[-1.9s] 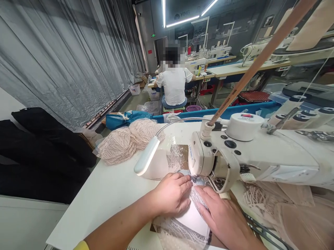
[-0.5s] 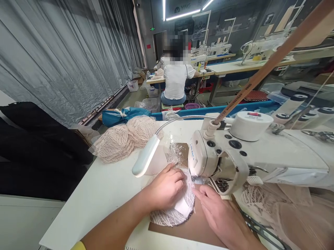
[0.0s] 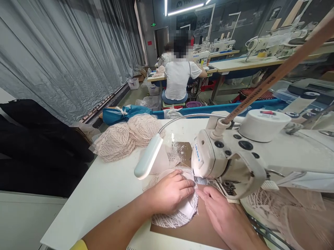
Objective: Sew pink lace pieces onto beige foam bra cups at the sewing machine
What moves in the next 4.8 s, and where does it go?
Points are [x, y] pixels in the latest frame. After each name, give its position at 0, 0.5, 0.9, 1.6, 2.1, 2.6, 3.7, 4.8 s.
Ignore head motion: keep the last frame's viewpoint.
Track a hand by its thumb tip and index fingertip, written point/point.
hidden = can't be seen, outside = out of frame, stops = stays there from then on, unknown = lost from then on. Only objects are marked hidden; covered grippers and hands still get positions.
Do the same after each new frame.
beige foam bra cup with pink lace: [175, 201] [175, 197] [176, 195] [177, 185] [176, 181] [176, 178] stops
left hand: [186, 199]/[198, 190] [188, 194]/[198, 187] [187, 193]/[198, 186] [191, 205]/[193, 186] [190, 204]/[193, 193] [193, 202]/[197, 186] [193, 209]/[191, 199] [189, 205]/[190, 201]
right hand: [210, 199]/[195, 189] [209, 193]/[196, 184] [210, 194]/[197, 185] [210, 198]/[196, 188] [209, 200]/[195, 191] [210, 198]/[196, 185] [210, 212]/[196, 208] [208, 212]/[195, 210]

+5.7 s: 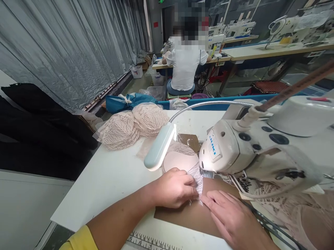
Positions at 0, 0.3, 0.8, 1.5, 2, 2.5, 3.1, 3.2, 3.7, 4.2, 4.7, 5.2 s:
beige foam bra cup with pink lace: [182, 168] [183, 167] [182, 165] [180, 161] [179, 160] [183, 181] [183, 180] [183, 180] [184, 177] [182, 171] [179, 161] [174, 160]
left hand: [194, 197]/[199, 194] [194, 188]/[201, 180] [194, 187]/[201, 177] [195, 182]/[202, 176] [192, 179]/[200, 171] [196, 194]/[192, 189] [200, 192]/[204, 181] [200, 191]/[204, 179] [199, 190]/[203, 182] [195, 188]/[201, 181] [190, 176]/[197, 170] [189, 173]/[191, 165]
right hand: [216, 204]/[200, 198] [216, 205]/[201, 201] [218, 199]/[201, 191] [221, 187]/[203, 176] [218, 188]/[203, 178] [220, 190]/[206, 179] [219, 195]/[203, 185] [221, 194]/[205, 185] [220, 200]/[205, 198] [220, 198]/[204, 189] [214, 190]/[200, 178] [241, 211]/[232, 198]

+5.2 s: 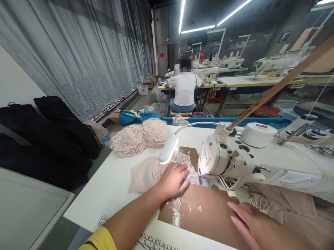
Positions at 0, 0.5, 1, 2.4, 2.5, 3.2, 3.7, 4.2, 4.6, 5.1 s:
beige foam bra cup with pink lace: [176, 169] [190, 213] [187, 214] [190, 230] [190, 228] [191, 223] [192, 218] [189, 214] [188, 219] [187, 224]
small black thread snips: hidden hidden [229, 212] [205, 204] [207, 205] [208, 193] [213, 198] [210, 199] [211, 208] [212, 202]
left hand: [190, 181]/[192, 174] outside/[206, 246] [188, 191]/[186, 184] [186, 212]/[192, 203] [177, 198]/[183, 193] [191, 196]/[193, 201] [194, 198]/[195, 203] [181, 188]/[167, 189] [189, 199]/[185, 195] [190, 197]/[188, 192]
right hand: [235, 217]/[227, 207] [252, 226]/[241, 218] [233, 224]/[218, 205] [194, 203]/[191, 205] [196, 202]/[197, 211] [202, 194]/[201, 206] [202, 196]/[206, 208] [200, 195]/[196, 195] [200, 207]/[197, 213] [202, 203]/[201, 204]

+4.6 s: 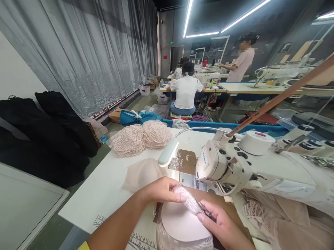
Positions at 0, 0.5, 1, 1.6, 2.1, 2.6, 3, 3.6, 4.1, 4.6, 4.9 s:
beige foam bra cup with pink lace: [184, 222] [183, 227] [183, 228] [190, 229] [198, 226] [212, 242] stops
beige foam bra cup with pink lace: [144, 175] [144, 175] [144, 175] [144, 175] [157, 191] [163, 219] [164, 223] [171, 219] [179, 219] [175, 220] [177, 220]
small black thread snips: [207, 212] [208, 206] [206, 206] [206, 200] [198, 235] [196, 203] [200, 204] [199, 206] [204, 203] [199, 203] [200, 202]
left hand: [186, 202]/[182, 198] [187, 200]/[186, 195] [192, 203]/[193, 202] [198, 208]/[188, 211] [166, 178]/[164, 178] [182, 196]/[181, 193] [190, 207]/[186, 198] [191, 207]/[190, 206] [173, 222]/[171, 208] [184, 205]/[182, 200] [189, 208]/[187, 204]
right hand: [196, 211]/[193, 216] [198, 207]/[197, 208] [198, 204]/[191, 193] [200, 198]/[194, 194] [213, 241]/[205, 242] [185, 203]/[185, 205] [190, 201]/[186, 201] [192, 203]/[186, 200] [191, 200]/[195, 210] [189, 200]/[192, 209] [191, 199]/[188, 200]

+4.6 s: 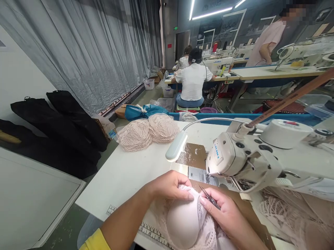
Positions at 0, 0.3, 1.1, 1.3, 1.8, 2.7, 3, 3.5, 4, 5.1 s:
beige foam bra cup with pink lace: [186, 219] [188, 222] [188, 221] [188, 222] [187, 223] [194, 200] [197, 201] [198, 193] [198, 192] [198, 204]
small black thread snips: [210, 199] [212, 198] [212, 200] [211, 203] [209, 202] [218, 201] [220, 200] [213, 204] [215, 206] [213, 201]
left hand: [194, 200]/[191, 195] [200, 203]/[198, 199] [203, 203]/[201, 201] [204, 203]/[200, 201] [205, 210]/[195, 206] [189, 170]/[193, 169] [203, 196]/[202, 189] [201, 201]/[209, 186] [201, 203]/[211, 190] [208, 202]/[212, 182]
right hand: [199, 195]/[202, 204] [202, 194]/[198, 195] [204, 197]/[199, 198] [203, 200]/[199, 198] [201, 199]/[198, 204] unknown

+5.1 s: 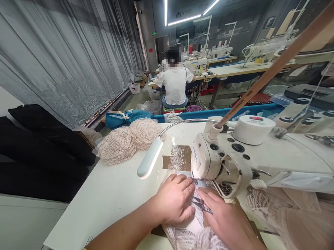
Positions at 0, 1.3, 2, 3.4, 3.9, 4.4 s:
beige foam bra cup with pink lace: [210, 242] [210, 242] [210, 242] [210, 242] [210, 242] [151, 200]
beige foam bra cup with pink lace: [185, 215] [180, 206] [179, 194] [177, 183] [169, 186] [122, 204]
small black thread snips: [202, 205] [201, 204] [202, 204] [209, 206] [185, 195] [159, 184]
left hand: [197, 209]/[198, 185] [193, 206]/[198, 187] [188, 200]/[196, 187] [186, 191]/[194, 182] [176, 198]/[178, 192] [119, 188]/[117, 190]

